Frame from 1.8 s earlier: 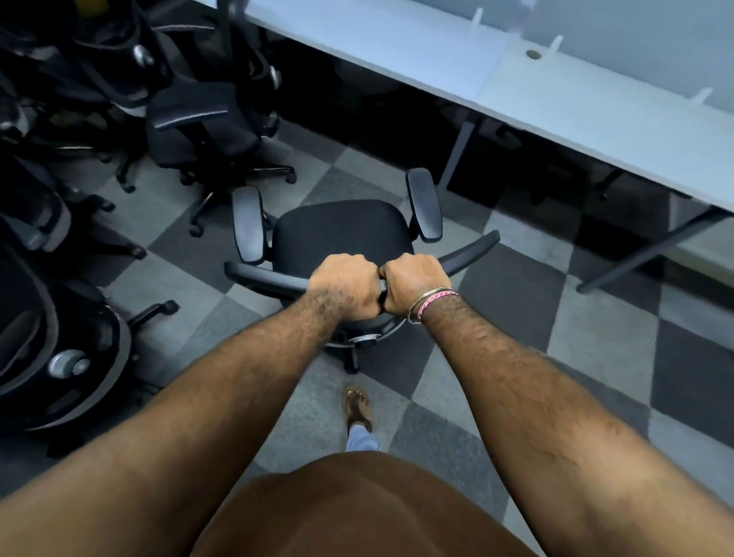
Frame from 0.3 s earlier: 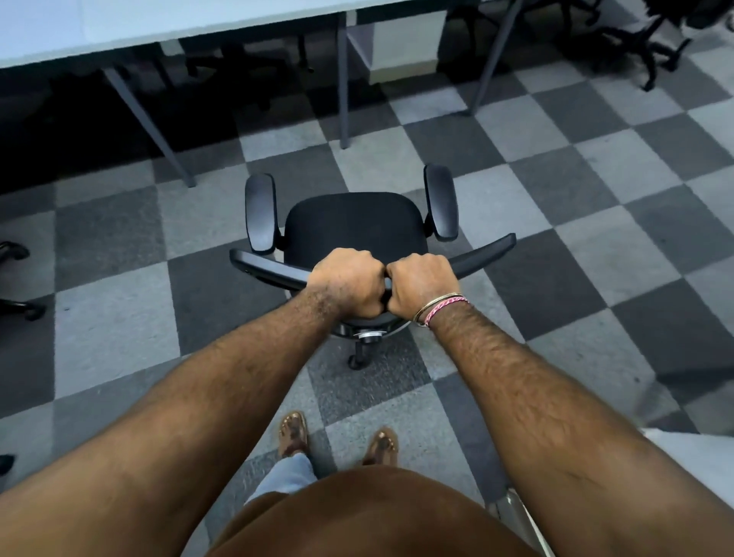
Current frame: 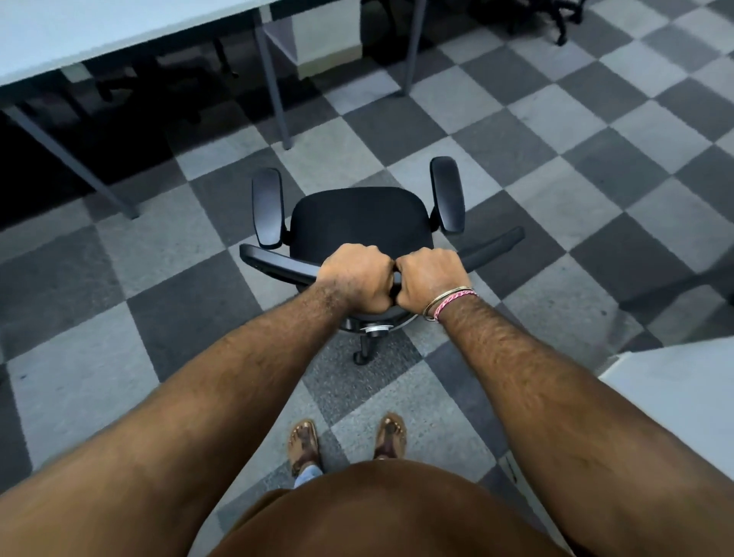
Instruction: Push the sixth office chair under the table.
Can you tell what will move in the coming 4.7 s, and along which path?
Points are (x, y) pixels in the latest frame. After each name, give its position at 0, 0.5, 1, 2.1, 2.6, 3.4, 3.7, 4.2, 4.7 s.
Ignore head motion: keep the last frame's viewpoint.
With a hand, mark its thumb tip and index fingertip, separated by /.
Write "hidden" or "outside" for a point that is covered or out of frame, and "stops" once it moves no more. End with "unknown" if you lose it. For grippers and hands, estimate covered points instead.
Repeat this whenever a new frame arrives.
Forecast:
black office chair with armrests: (365, 247) (382, 246) (423, 206) (553, 70) (576, 3) outside outside outside outside
left hand: (392, 288)/(374, 285) (391, 295)/(381, 281) (411, 241)/(402, 220) (550, 97)/(539, 86) (566, 28)/(559, 18) outside outside outside outside
right hand: (402, 282)/(408, 281) (407, 298)/(423, 287) (421, 244)/(441, 238) (558, 99)/(573, 95) (573, 27)/(585, 29) outside outside outside outside

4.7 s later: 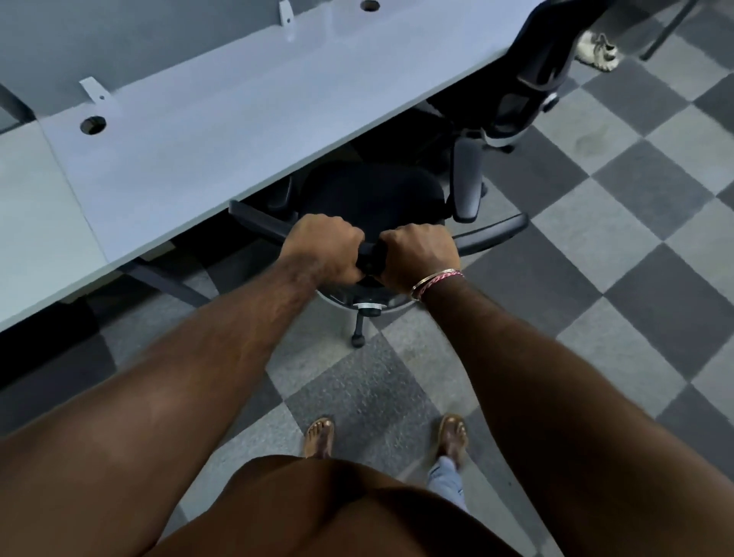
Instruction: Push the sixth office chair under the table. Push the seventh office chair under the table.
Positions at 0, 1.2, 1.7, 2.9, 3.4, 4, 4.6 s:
black office chair with armrests: (370, 230) (412, 175) (360, 162) (394, 139) (380, 129) (429, 153) (468, 170)
left hand: (367, 263)/(346, 254) (416, 206)/(394, 205) (367, 186)/(345, 181) (386, 156)/(366, 150) (374, 137)/(350, 133) (408, 153)/(387, 139) (365, 268)/(320, 263)
right hand: (373, 259)/(394, 257) (420, 194)/(435, 183) (373, 179)/(384, 164) (392, 146)/(393, 132) (384, 133)/(387, 115) (409, 155)/(403, 130) (370, 256)/(346, 228)

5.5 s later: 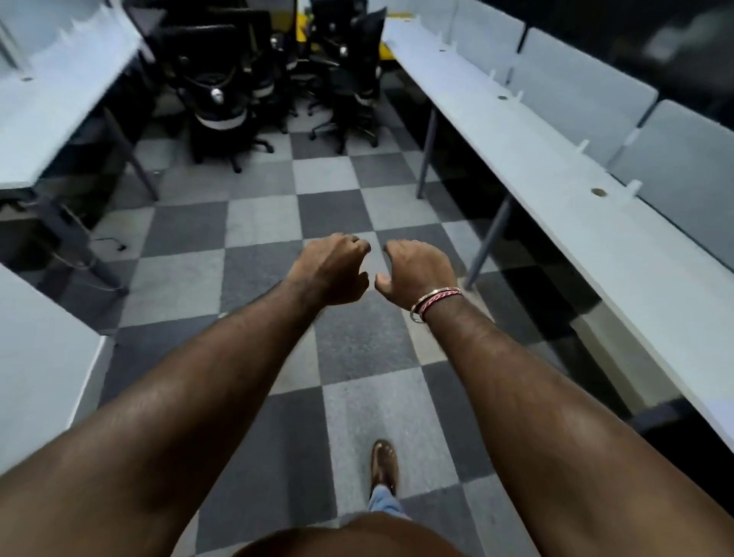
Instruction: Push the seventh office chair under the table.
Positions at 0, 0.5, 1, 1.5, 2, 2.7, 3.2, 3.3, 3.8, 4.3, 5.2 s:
black office chair with armrests: (216, 92) (216, 92) (216, 92) (216, 92) (216, 92) (216, 92) (216, 92) (216, 92) (213, 93) (215, 96) (229, 107)
left hand: (363, 275)/(359, 257) (320, 169)/(310, 158) (265, 112)/(259, 108) (245, 72)/(241, 67) (230, 45)/(226, 42) (189, 22)/(188, 21) (188, 13)/(187, 13) (187, 13)/(187, 13) (188, 32)/(188, 33) (192, 36)/(191, 38) (207, 47)/(205, 50)
right hand: (379, 276)/(391, 260) (325, 165)/(331, 154) (274, 110)/(280, 105) (250, 73)/(255, 70) (232, 44)/(235, 42) (192, 23)/(195, 22) (191, 14)/(193, 13) (190, 14)/(192, 13) (191, 32)/(193, 32) (195, 34)/(198, 36) (210, 44)/(213, 45)

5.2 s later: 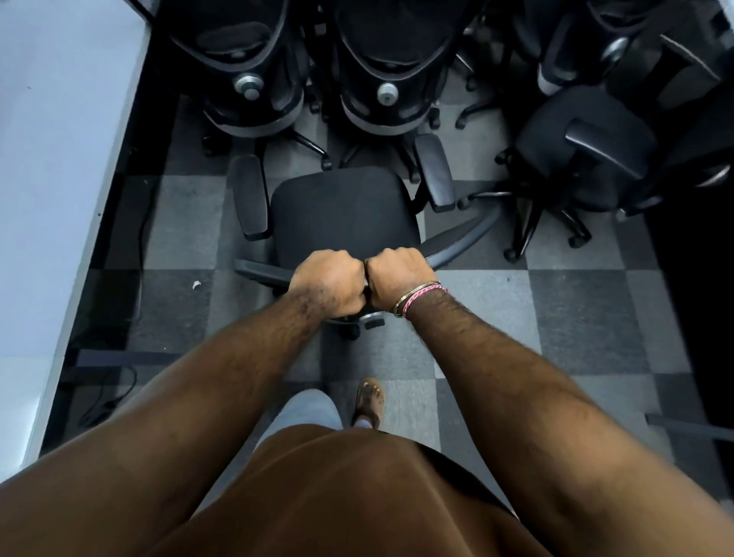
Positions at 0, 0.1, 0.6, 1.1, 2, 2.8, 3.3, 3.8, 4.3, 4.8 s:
black office chair with armrests: (347, 235) (353, 243) (382, 295) (424, 377) outside outside outside outside outside outside
left hand: (359, 287)/(348, 285) (359, 302)/(349, 300) (356, 390)/(348, 383) (361, 503)/(359, 485) outside outside outside outside outside outside
right hand: (372, 283)/(376, 278) (373, 299)/(378, 294) (370, 391)/(380, 388) (373, 510)/(387, 508) outside outside outside outside outside outside

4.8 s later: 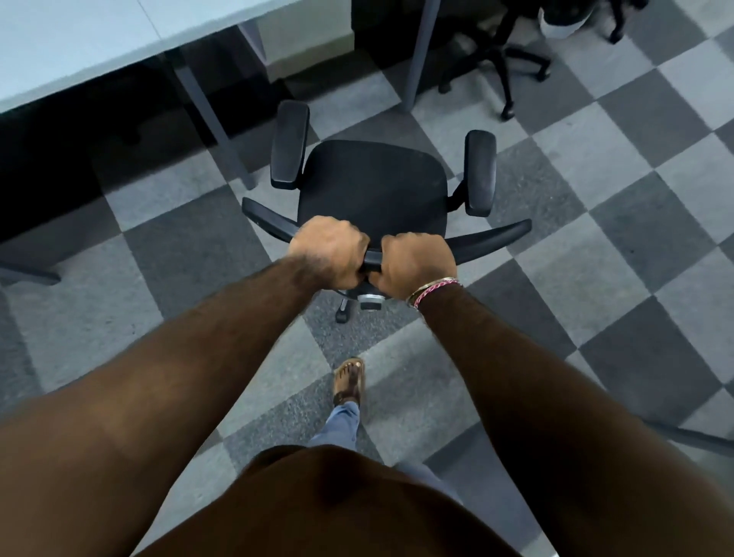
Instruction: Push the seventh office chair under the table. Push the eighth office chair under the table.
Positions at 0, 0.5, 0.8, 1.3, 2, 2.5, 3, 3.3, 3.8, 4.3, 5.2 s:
black office chair with armrests: (374, 209) (395, 105) (416, 68) (431, 21) outside outside outside outside outside outside hidden
left hand: (363, 268)/(349, 259) (387, 160)/(380, 153) (419, 123)/(411, 117) (446, 65)/(435, 66) outside outside outside outside outside (238, 54)/(206, 64) outside
right hand: (368, 268)/(394, 258) (392, 158)/(414, 151) (426, 123)/(442, 113) (451, 69)/(459, 56) outside outside outside outside outside (235, 55)/(209, 40) outside

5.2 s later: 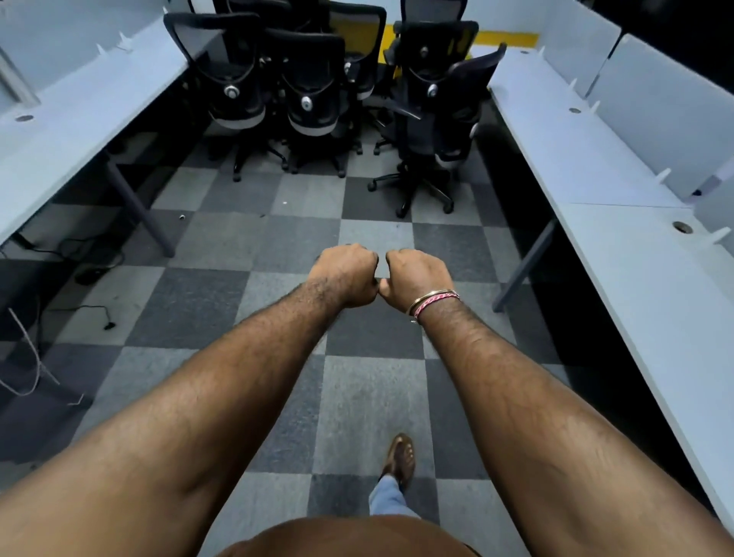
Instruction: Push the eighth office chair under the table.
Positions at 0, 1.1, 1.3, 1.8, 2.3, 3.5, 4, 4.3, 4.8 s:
black office chair with armrests: (436, 124) (436, 124) (436, 124) (436, 124) (438, 131) (423, 146) (415, 147) (398, 155) (365, 177)
left hand: (374, 277)/(368, 270) (470, 108)/(467, 108) (474, 98)/(472, 100) (492, 73)/(489, 76) (495, 48)/(492, 50) (482, 63)/(479, 66) (458, 69)/(457, 66) (446, 76)/(447, 71) (423, 96)/(423, 93)
right hand: (387, 276)/(394, 265) (472, 116)/(476, 113) (479, 101)/(484, 100) (497, 75)/(498, 74) (500, 50)/(498, 48) (487, 62)/(486, 63) (462, 68)/(462, 69) (450, 76)/(450, 77) (427, 92)/(427, 93)

